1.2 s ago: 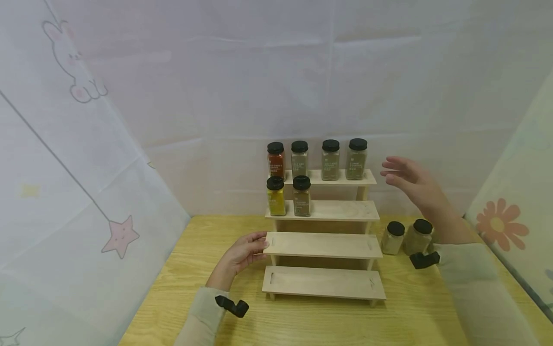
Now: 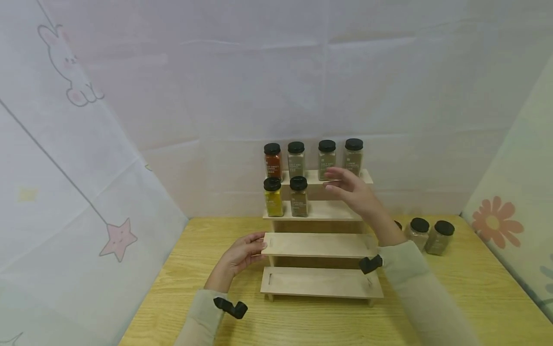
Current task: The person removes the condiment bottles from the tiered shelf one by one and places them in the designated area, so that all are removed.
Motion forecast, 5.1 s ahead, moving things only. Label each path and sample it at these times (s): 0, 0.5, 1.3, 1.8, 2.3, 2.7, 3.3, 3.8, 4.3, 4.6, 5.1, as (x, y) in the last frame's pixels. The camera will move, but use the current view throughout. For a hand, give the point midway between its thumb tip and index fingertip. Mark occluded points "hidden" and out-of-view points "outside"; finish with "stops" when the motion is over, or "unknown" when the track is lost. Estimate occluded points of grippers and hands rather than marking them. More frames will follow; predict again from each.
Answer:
brown spice jar with black lid: (299, 197) (299, 197) (299, 196) (299, 197) (305, 194) (326, 191) (356, 194) (382, 202) (397, 215) (401, 222) (405, 237)
right hand: (319, 179) (304, 183) (291, 184) (287, 187) (295, 183) (317, 180) (348, 182) (375, 190) (391, 203) (395, 211) (400, 227)

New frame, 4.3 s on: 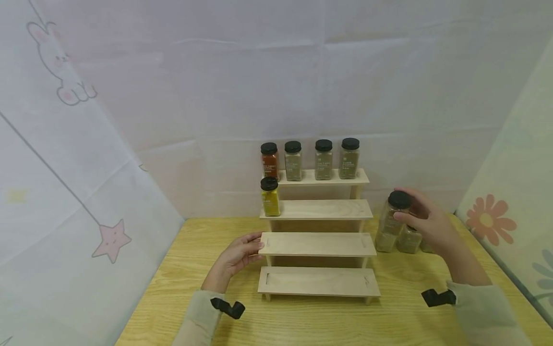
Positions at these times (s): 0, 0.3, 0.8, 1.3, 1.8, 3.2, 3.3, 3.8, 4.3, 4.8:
brown spice jar with black lid: (394, 213) (397, 221) (401, 235) (400, 246) (398, 252) (395, 256) stops
right hand: (388, 202) (391, 210) (396, 226) (396, 238) (394, 242) (389, 248) (389, 248) (392, 240) (384, 218) (355, 202)

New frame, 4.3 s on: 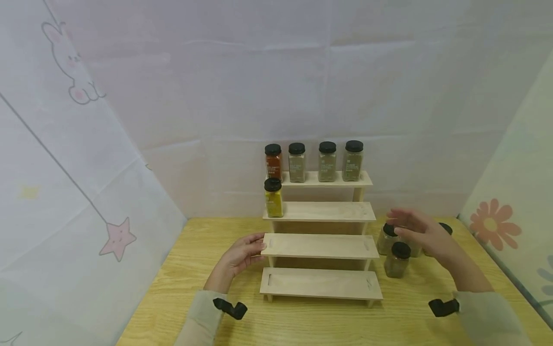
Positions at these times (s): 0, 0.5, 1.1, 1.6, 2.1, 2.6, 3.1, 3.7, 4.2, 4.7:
yellow spice jar with black lid: (274, 198) (274, 198) (274, 198) (274, 198) (274, 198) (274, 198) (276, 198) (306, 198) (337, 200) (368, 208)
right hand: (387, 220) (358, 204) (315, 193) (290, 187) (273, 187) (262, 188) (264, 188) (295, 187) (327, 189) (359, 196)

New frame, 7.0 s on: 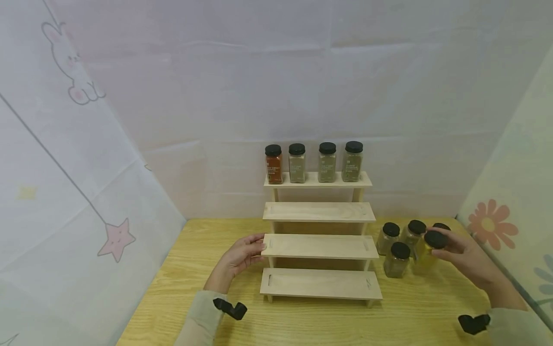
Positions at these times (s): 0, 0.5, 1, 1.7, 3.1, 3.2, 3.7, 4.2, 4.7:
yellow spice jar with black lid: (429, 251) (428, 257) (426, 261) stops
right hand: (424, 240) (422, 246) (420, 251) (418, 253) (420, 204) (415, 198) (394, 173) (374, 160) (360, 151)

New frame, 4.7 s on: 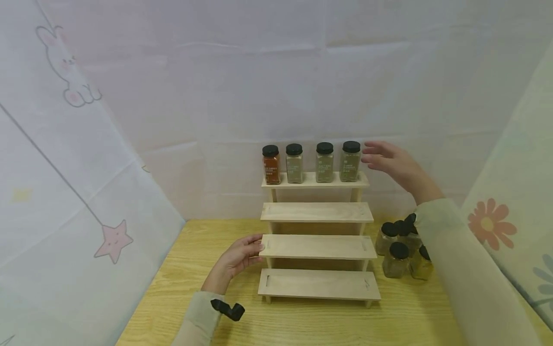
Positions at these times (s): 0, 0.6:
right hand: (358, 150) (346, 146)

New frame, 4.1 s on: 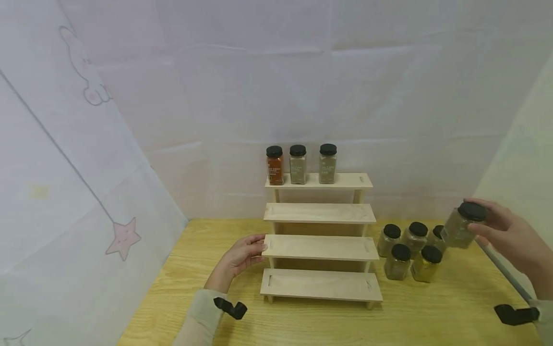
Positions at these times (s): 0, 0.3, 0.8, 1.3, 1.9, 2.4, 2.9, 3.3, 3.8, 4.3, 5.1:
green herb jar with black lid: (463, 225) (469, 236) (473, 250) (468, 258) (461, 264) (460, 264) (457, 265) (452, 262) stops
right hand: (460, 212) (462, 223) (463, 235) (458, 246) (450, 251) (449, 253) (450, 254) (456, 234) (420, 191) (380, 173) (340, 160)

